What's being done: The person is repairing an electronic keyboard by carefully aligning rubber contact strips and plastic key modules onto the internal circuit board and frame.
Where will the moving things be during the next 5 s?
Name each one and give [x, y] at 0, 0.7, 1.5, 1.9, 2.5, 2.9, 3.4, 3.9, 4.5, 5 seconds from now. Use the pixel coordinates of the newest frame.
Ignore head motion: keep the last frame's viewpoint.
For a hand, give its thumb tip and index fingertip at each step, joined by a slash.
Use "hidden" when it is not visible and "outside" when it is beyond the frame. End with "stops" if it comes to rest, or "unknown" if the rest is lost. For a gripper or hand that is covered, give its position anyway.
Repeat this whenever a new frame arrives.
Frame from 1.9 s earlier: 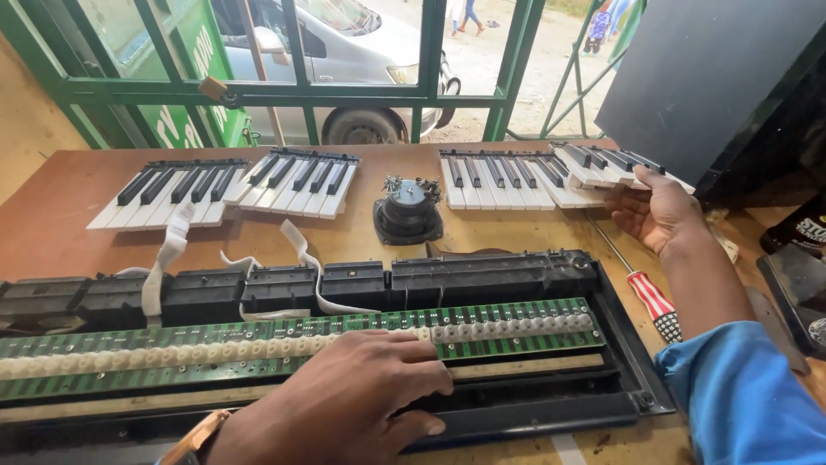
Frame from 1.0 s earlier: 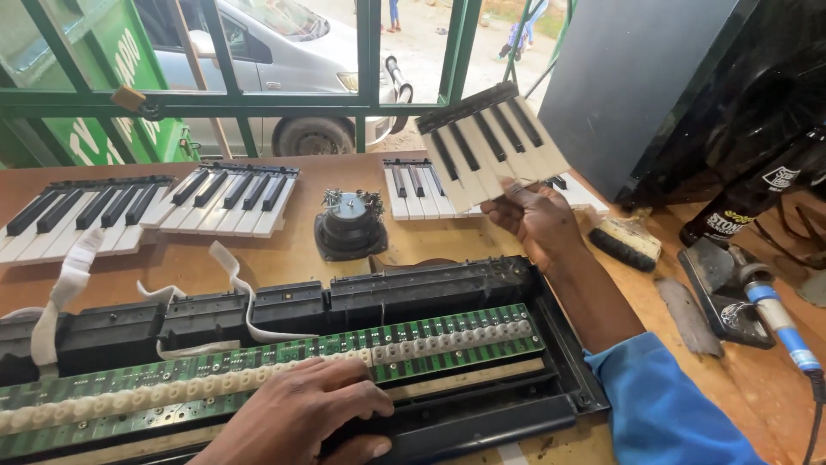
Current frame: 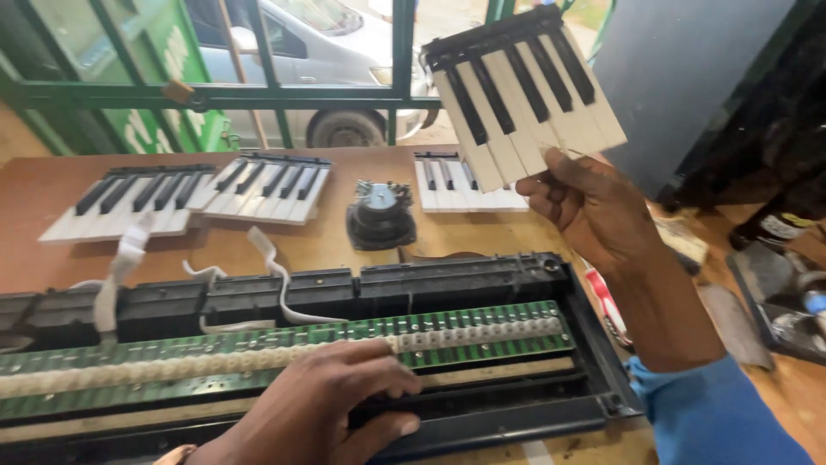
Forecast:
black and white piano key module: [523, 101] [400, 162] [316, 143] [298, 152] [282, 154] [287, 183] [279, 184] stops
black and white piano key module: [606, 184] [606, 184] [606, 184] [559, 181] [568, 158] [572, 124] [440, 160] [261, 226] [280, 233] [397, 303]
left hand: [418, 413]/[419, 395] [359, 210]/[379, 206] [288, 164]/[285, 175] [265, 170]/[243, 167] [242, 172]/[248, 172] [247, 207]/[248, 205] [246, 163]/[211, 163] [324, 193]/[337, 186] [281, 187]/[275, 157] [370, 254]/[362, 227]
right hand: [548, 158]/[539, 168] [436, 233]/[412, 250] [583, 194]/[584, 199] [584, 193]/[583, 192] [602, 182]/[607, 183] [622, 154]/[621, 160] [566, 155]/[572, 174] [520, 195]/[504, 180] [533, 261]/[485, 201] [523, 228]/[507, 226]

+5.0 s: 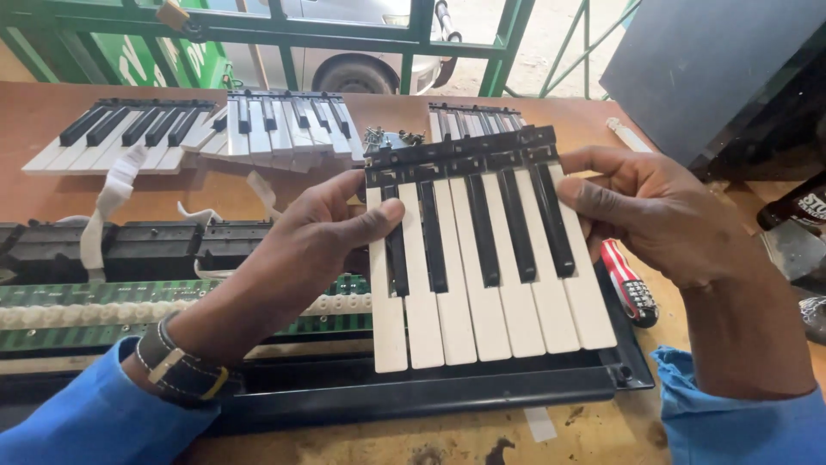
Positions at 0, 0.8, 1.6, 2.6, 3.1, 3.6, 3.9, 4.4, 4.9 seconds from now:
black and white piano key module: [481, 248] [495, 279] [518, 304] [535, 304] [512, 293] [513, 305] [518, 310] stops
left hand: [395, 205]/[383, 177] [410, 242]/[412, 205] [433, 261]/[441, 234] [423, 230]/[443, 236] [414, 220]/[422, 232] [434, 238]/[435, 229] [438, 245]/[426, 216] [439, 252]/[430, 214] [441, 266]/[427, 213]
right hand: [563, 189]/[540, 186] [572, 226]/[556, 207] [582, 238]/[569, 232] [603, 210]/[558, 182] [581, 216]/[545, 171] [571, 242]/[531, 200] [567, 249]/[532, 215] stops

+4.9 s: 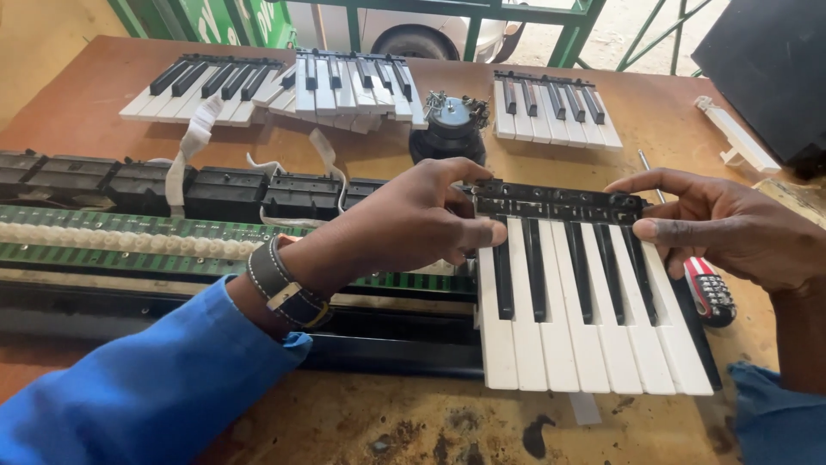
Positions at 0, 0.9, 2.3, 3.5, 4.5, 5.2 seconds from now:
black and white piano key module: [583, 287] [620, 265] [578, 282] [579, 286] [571, 274] [558, 271]
left hand: [506, 230]/[492, 178] [523, 211]/[514, 157] [496, 232]/[478, 182] [505, 236]/[476, 183] [501, 236]/[480, 166] [501, 234]/[463, 158]
right hand: [637, 230]/[604, 189] [688, 197]/[654, 169] [636, 223]/[605, 198] [631, 229]/[609, 196] [638, 218]/[632, 179] [612, 219]/[602, 179]

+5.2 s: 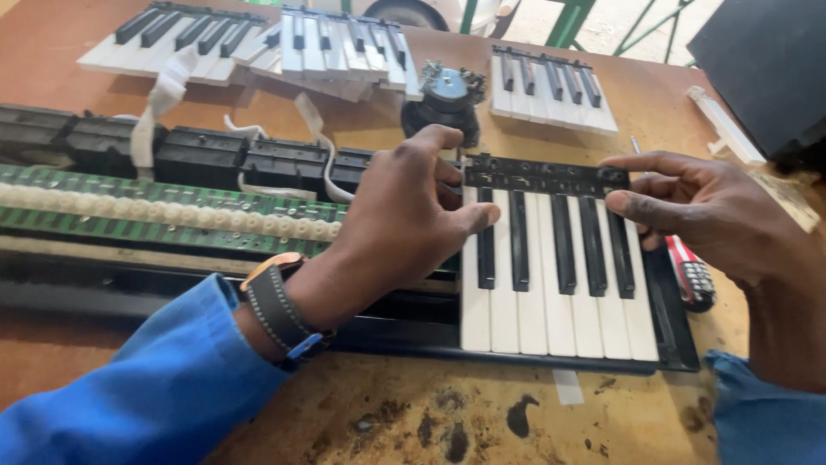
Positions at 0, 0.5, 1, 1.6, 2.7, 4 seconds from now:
single white piano key: [723, 125] [723, 125] [723, 125] [723, 125] [720, 115] [664, 204]
left hand: [499, 215]/[462, 134] [501, 212]/[467, 132] [494, 204]/[478, 147] [494, 235]/[468, 180] [484, 244]/[463, 192] [485, 240]/[464, 195]
right hand: [610, 205]/[600, 164] [617, 196]/[604, 176] [609, 185]/[602, 184] [610, 182]/[607, 185] [726, 141]/[734, 138] [688, 231]/[645, 225]

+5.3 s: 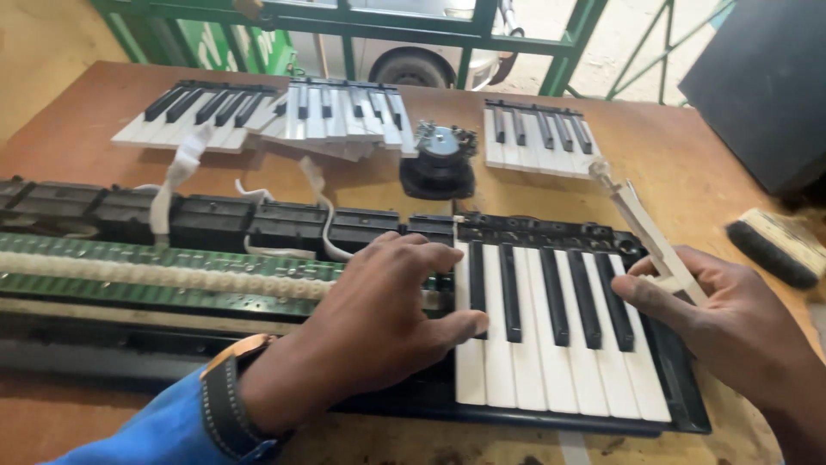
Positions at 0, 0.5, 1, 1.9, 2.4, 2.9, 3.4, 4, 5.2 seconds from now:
black and white piano key module: [552, 314] [558, 316] [566, 319] [584, 310] [584, 310] [572, 310] [547, 312] stops
single white piano key: [648, 235] [634, 222] [653, 216] [683, 196] [681, 187] [677, 199] [654, 221] [641, 218] [652, 220]
left hand: [485, 323]/[460, 254] [473, 436]/[474, 283] [468, 414]/[475, 296] [461, 421]/[470, 290] [460, 428]/[467, 282] [460, 428]/[464, 281] [456, 423]/[454, 282] [456, 430]/[457, 312] [441, 420]/[452, 309]
right hand: [616, 276]/[640, 303] [616, 267]/[641, 284] [635, 265]/[646, 279] [668, 272]/[680, 269] [672, 270]/[689, 266] [662, 267]/[675, 275] [628, 278]/[644, 283] [619, 277]/[637, 278] [627, 276]/[641, 272]

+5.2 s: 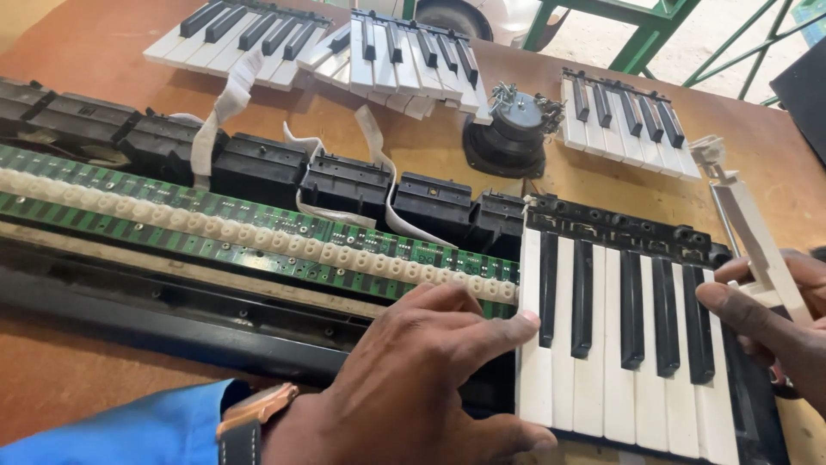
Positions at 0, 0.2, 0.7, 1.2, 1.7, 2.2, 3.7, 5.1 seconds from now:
black and white piano key module: [622, 323] [620, 326] [620, 333] [591, 326] [604, 326] [597, 325] [613, 324] [618, 322]
single white piano key: [755, 235] [751, 235] [752, 231] [794, 227] [768, 274] [769, 324] [718, 352] [729, 366]
left hand: [545, 446]/[537, 309] [553, 433]/[539, 328] [563, 436]/[536, 334] [525, 425]/[504, 320] [542, 418]/[515, 319] [526, 421]/[504, 319] [540, 422]/[513, 319] [562, 434]/[515, 291]
right hand: [704, 290]/[717, 287] [697, 287]/[715, 291] [698, 279]/[710, 290] [774, 251]/[755, 301] [774, 287]/[713, 288] [732, 346]/[776, 374] [717, 305]/[734, 351] [691, 240]/[681, 218]

